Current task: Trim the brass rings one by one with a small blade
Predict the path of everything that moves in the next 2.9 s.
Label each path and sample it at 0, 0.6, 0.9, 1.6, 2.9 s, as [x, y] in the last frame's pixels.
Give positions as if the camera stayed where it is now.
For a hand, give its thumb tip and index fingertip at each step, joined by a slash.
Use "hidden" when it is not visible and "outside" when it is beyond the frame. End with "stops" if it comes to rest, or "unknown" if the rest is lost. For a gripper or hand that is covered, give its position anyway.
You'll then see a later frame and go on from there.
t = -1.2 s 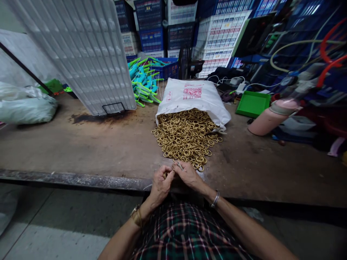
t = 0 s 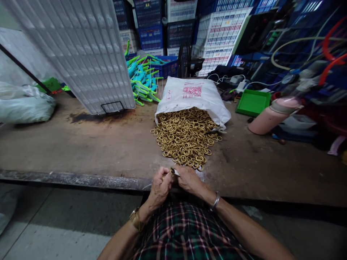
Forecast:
small blade with white handle: [176, 172] [179, 168] [178, 168] [185, 162] [177, 170]
handful of brass rings: [164, 178] [158, 178] [157, 177] [169, 173] [168, 177]
left hand: [174, 172]/[172, 177] [161, 168]/[161, 170] [160, 166]/[161, 168] [175, 166]/[176, 168] [171, 167]/[171, 172]
right hand: [180, 175]/[174, 173] [182, 171]/[178, 168] [183, 171]/[179, 168] [177, 164]/[179, 168] [179, 174]/[173, 174]

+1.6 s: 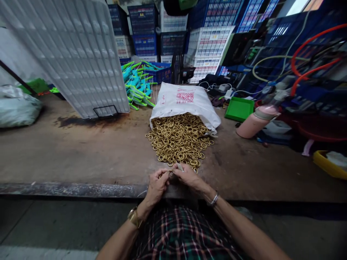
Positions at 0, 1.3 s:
small blade with white handle: [180, 167] [172, 175]
right hand: [172, 169]/[175, 173] [174, 179]/[169, 179]

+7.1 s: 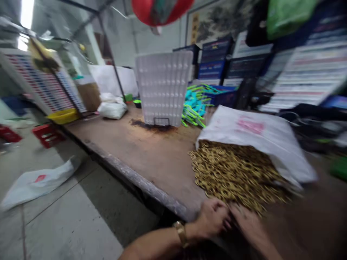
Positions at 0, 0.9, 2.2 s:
handful of brass rings: hidden [217, 220] [206, 211]
left hand: [233, 211]/[230, 213] [223, 211]/[221, 218] [207, 206]/[207, 207]
right hand: [232, 205]/[231, 216] [227, 215]/[222, 215] [230, 220]/[225, 210]

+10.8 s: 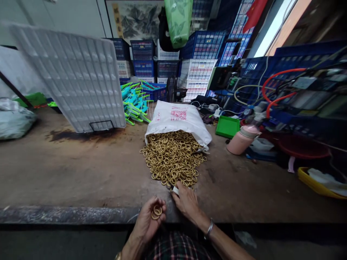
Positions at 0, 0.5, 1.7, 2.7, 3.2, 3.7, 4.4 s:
small blade with white handle: [175, 190] [175, 196] [172, 199] [174, 181] [172, 188] stops
handful of brass rings: [157, 212] [164, 205] [163, 206] [159, 211] [159, 201] [160, 201] [160, 206]
left hand: [159, 196]/[159, 200] [169, 194]/[168, 199] [165, 195]/[166, 202] [163, 196]/[164, 196] [163, 188]/[163, 191] [165, 191]/[164, 196] [163, 193]/[163, 199]
right hand: [176, 192]/[175, 189] [172, 196]/[171, 197] [173, 202]/[169, 205] [176, 183]/[175, 182] [173, 190]/[169, 188] [166, 186]/[167, 197] [167, 188]/[167, 194]

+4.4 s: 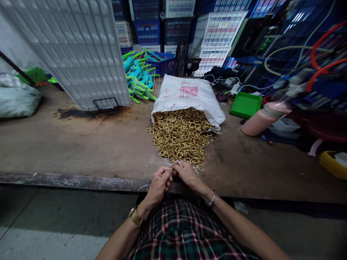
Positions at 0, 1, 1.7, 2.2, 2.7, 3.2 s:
small blade with white handle: [180, 164] [189, 161] [205, 168] [184, 168] stops
left hand: [170, 169]/[171, 175] [166, 168]/[167, 174] [175, 174]/[173, 175] [175, 175]/[178, 174] [174, 171]/[173, 176] [174, 171]/[175, 178]
right hand: [174, 165]/[174, 171] [187, 161]/[186, 165] [204, 168]/[202, 167] [177, 173]/[178, 173] [173, 170]/[176, 176] [174, 168]/[176, 176]

